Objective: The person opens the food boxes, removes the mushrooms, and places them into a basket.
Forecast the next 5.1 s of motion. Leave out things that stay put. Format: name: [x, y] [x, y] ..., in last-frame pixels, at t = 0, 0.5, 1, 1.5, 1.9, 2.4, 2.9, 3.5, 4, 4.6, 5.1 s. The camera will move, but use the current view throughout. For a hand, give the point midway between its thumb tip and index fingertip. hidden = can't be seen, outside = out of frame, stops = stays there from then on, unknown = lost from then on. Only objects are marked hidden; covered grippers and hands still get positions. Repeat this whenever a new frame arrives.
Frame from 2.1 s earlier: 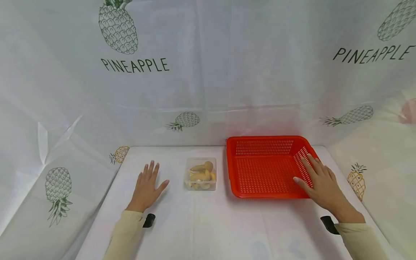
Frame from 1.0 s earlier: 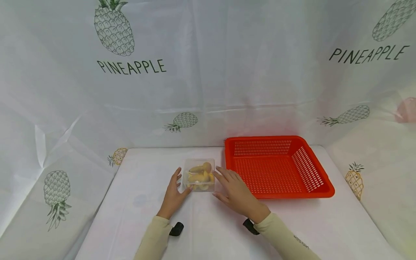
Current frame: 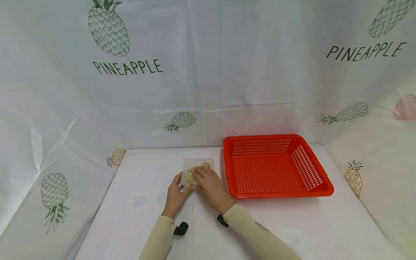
left hand: [188, 181] [189, 181] [189, 181] [188, 182] [181, 176] stops
right hand: [195, 181] [197, 181] [196, 181] [196, 179] [192, 171] [199, 154] [201, 156] [198, 166] [198, 174] [200, 175] [202, 174]

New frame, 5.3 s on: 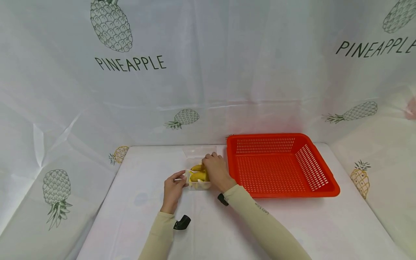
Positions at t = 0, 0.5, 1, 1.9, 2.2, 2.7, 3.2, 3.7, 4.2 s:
thick-stemmed tan mushroom: [200, 168] [200, 162] [200, 160] [235, 163] [250, 161] [266, 162] [258, 165] [257, 168] [257, 170]
right hand: [205, 170] [207, 168] [209, 167] [243, 172] [261, 171] [277, 172] [270, 170] [239, 171] [213, 175]

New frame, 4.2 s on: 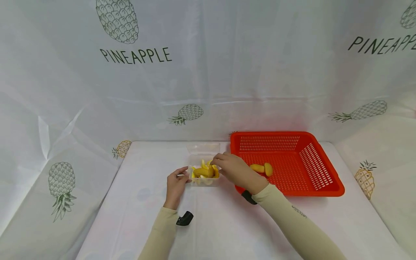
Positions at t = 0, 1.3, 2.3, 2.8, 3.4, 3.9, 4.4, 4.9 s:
thick-stemmed tan mushroom: [205, 172] [203, 167] [258, 163] [276, 171] [283, 181] stops
right hand: [217, 172] [210, 171] [267, 173] [287, 180] [291, 179] [265, 177] [233, 172] [214, 175]

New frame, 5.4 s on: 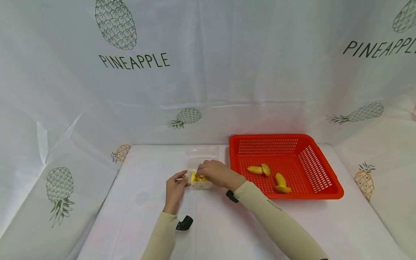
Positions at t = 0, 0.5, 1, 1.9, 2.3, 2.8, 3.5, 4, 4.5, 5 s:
small yellow chanterelle mushroom: [205, 183] [204, 181] [204, 172] [240, 162] [254, 167] [265, 176] [246, 179] stops
right hand: [200, 181] [201, 184] [202, 174] [243, 170] [259, 174] [271, 175] [242, 193] [221, 190] [214, 177] [215, 180]

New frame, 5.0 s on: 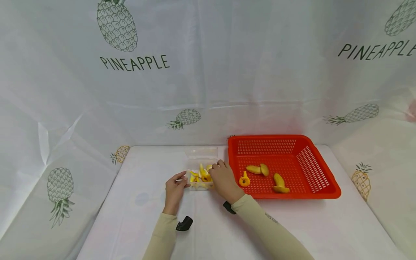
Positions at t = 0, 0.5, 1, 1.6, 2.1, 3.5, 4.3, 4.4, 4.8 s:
small yellow chanterelle mushroom: [210, 168] [209, 169] [210, 170] [210, 172] [220, 175] [260, 186] stops
right hand: [214, 181] [212, 183] [211, 180] [214, 172] [227, 174] [265, 179] [226, 181] [221, 179] [210, 174]

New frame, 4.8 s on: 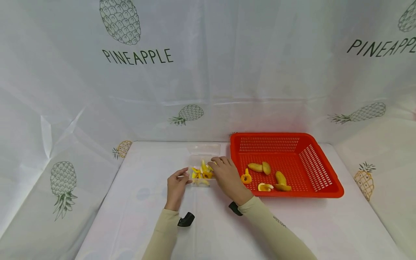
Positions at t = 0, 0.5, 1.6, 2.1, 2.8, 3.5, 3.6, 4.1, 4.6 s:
small yellow chanterelle mushroom: [211, 170] hidden hidden [211, 173] [230, 172] [256, 173] [258, 173] [263, 175] [258, 173]
right hand: [213, 172] [212, 172] [212, 173] [214, 170] [234, 173] [262, 172] [264, 173] [269, 173] [268, 175]

